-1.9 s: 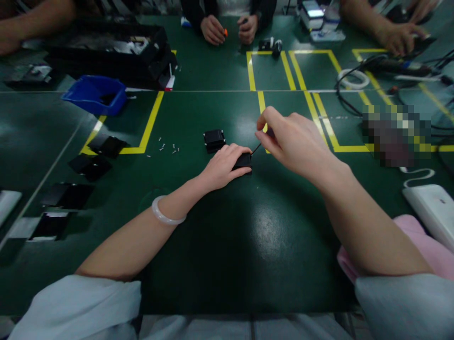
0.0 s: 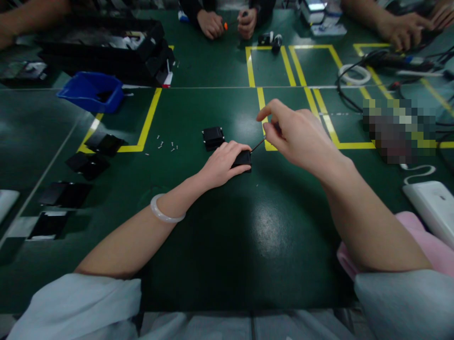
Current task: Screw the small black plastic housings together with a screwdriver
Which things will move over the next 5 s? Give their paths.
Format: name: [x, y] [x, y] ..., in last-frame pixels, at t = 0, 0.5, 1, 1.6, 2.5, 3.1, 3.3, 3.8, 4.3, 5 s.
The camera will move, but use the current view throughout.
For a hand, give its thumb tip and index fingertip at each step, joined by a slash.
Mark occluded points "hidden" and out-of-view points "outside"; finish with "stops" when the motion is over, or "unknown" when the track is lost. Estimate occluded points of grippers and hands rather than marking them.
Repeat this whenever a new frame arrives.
right hand: [266, 126]/[259, 120] [265, 126]/[258, 123] [264, 128]/[257, 124] [259, 127]/[261, 133] [261, 133]/[255, 126] [260, 129]/[257, 130] [261, 128]/[256, 126] [261, 129]/[258, 130] [263, 129]/[256, 125] [261, 131]/[256, 129]

